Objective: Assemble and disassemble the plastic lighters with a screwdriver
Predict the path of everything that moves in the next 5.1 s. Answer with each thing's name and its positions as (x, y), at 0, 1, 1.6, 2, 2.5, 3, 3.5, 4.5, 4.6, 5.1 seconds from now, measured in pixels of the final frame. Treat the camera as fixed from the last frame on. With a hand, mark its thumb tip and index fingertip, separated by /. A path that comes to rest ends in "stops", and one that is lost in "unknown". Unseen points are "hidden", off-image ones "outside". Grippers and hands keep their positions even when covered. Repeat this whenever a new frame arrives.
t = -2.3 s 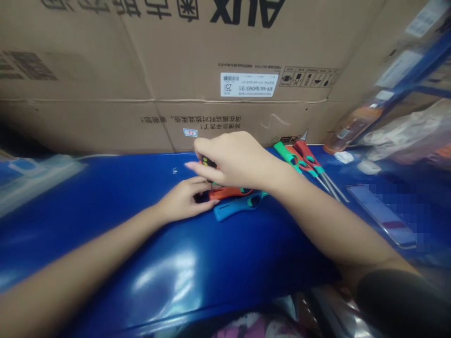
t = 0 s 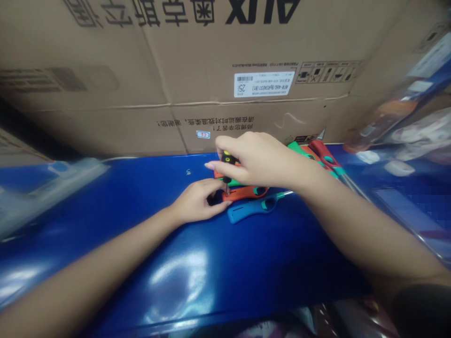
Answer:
black and yellow screwdriver: (228, 164) (226, 163) (225, 163) (228, 166) (229, 163) (227, 162) (226, 162) (223, 163) (226, 163) (243, 161)
right hand: (219, 164)/(221, 161) (222, 163)/(220, 160) (220, 164)/(220, 159) (218, 164)/(221, 159) (223, 161)/(222, 151) (221, 164)/(222, 154) (219, 162)/(220, 154) (217, 168)/(218, 155) (215, 169)/(220, 156) (244, 168)/(247, 171)

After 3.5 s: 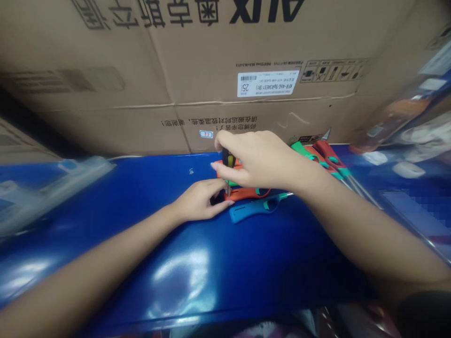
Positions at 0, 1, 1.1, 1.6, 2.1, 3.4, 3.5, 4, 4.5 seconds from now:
black and yellow screwdriver: (228, 161) (225, 163) (228, 163) (245, 161) (244, 188) (243, 188) (242, 188) (242, 188) (246, 169)
left hand: (232, 203)/(225, 199) (232, 203)/(227, 198) (232, 203)/(228, 197) (230, 202)/(229, 197) (229, 195)/(229, 195) (190, 161)/(185, 171) (191, 162)/(186, 171) (194, 165)/(188, 173) (210, 175)/(211, 172)
right hand: (221, 162)/(222, 153) (219, 167)/(220, 155) (217, 168)/(222, 155) (246, 168)/(249, 171) (249, 199)/(253, 197) (256, 198)/(253, 199) (255, 198)/(253, 198) (255, 200)/(252, 198) (247, 177)/(253, 180)

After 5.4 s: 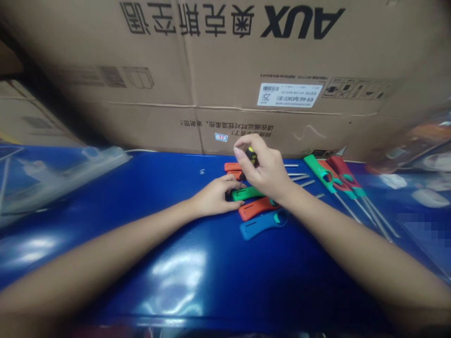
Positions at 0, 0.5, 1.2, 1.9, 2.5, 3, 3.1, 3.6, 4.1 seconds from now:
black and yellow screwdriver: (252, 157) (237, 158) (241, 163) (240, 160) (242, 161) stops
left hand: (242, 203)/(249, 190) (244, 204)/(246, 193) (244, 203)/(249, 192) (244, 204)/(250, 192) (244, 203)/(246, 194) (244, 203)/(249, 191) (245, 204)/(249, 192) (242, 202)/(247, 193) (242, 203)/(239, 194)
right hand: (237, 154)/(235, 151) (228, 154)/(234, 150) (232, 161)/(235, 162) (234, 166)/(230, 158) (237, 164)/(235, 159) (239, 167)/(236, 157) (241, 166)/(234, 154) (239, 164)/(235, 159) (238, 164)/(237, 161)

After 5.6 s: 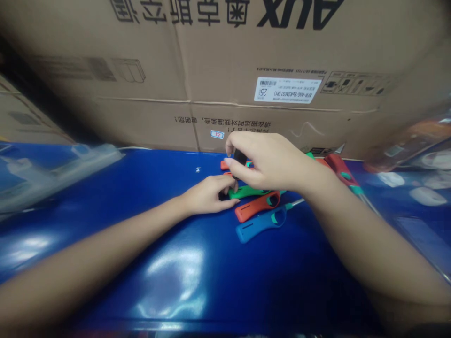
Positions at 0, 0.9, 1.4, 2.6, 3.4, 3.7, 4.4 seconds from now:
black and yellow screwdriver: (239, 160) (241, 161) (239, 161) (242, 157) (255, 141) (249, 181) (245, 184)
green utility lighter: (249, 192) (249, 191) (248, 192) (249, 191) (250, 190) (241, 189) (238, 190)
left hand: (237, 201)/(231, 197) (237, 201)/(231, 196) (238, 201)/(231, 197) (238, 201)/(231, 196) (238, 201)/(233, 194) (237, 198)/(231, 191) (231, 189)/(230, 190)
right hand: (233, 160)/(231, 158) (233, 160)/(235, 157) (231, 163)/(231, 158) (236, 159)/(234, 152) (237, 143)/(246, 151) (244, 191)/(252, 190) (250, 198)/(248, 194)

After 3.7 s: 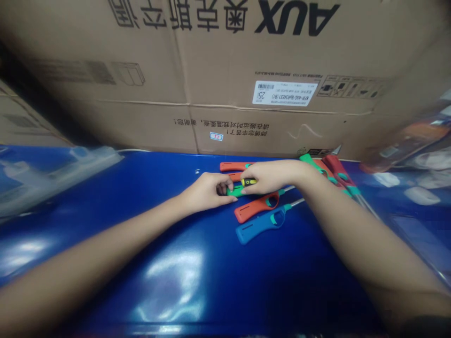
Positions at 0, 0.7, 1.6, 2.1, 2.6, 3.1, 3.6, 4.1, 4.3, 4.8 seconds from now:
left hand: (236, 200)/(231, 193) (231, 190)/(230, 192) (232, 193)/(226, 195) (232, 193)/(229, 192) (235, 190)/(226, 190) (234, 190)/(223, 193) (233, 191)/(224, 193) (237, 190)/(223, 192) (237, 189)/(223, 192) (204, 158)/(193, 168)
right hand: (243, 192)/(252, 191) (250, 199)/(247, 196) stops

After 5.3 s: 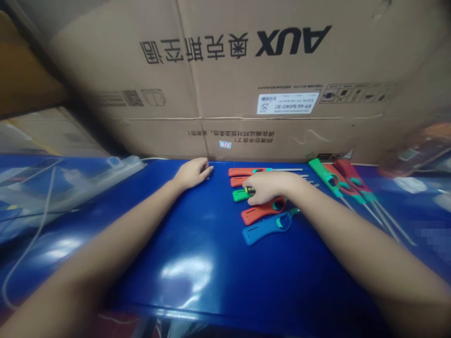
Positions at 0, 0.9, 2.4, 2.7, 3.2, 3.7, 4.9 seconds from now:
black and yellow screwdriver: (250, 190) (253, 152) (238, 159) stops
green utility lighter: (242, 195) (255, 196) stops
left hand: (212, 168)/(206, 173) (241, 192)/(243, 183) stops
right hand: (252, 204)/(254, 199) (241, 156)/(247, 159) (236, 157)/(232, 152) (239, 157)/(237, 154) (237, 159)/(230, 152) (235, 159)/(234, 154) (234, 157)/(235, 155)

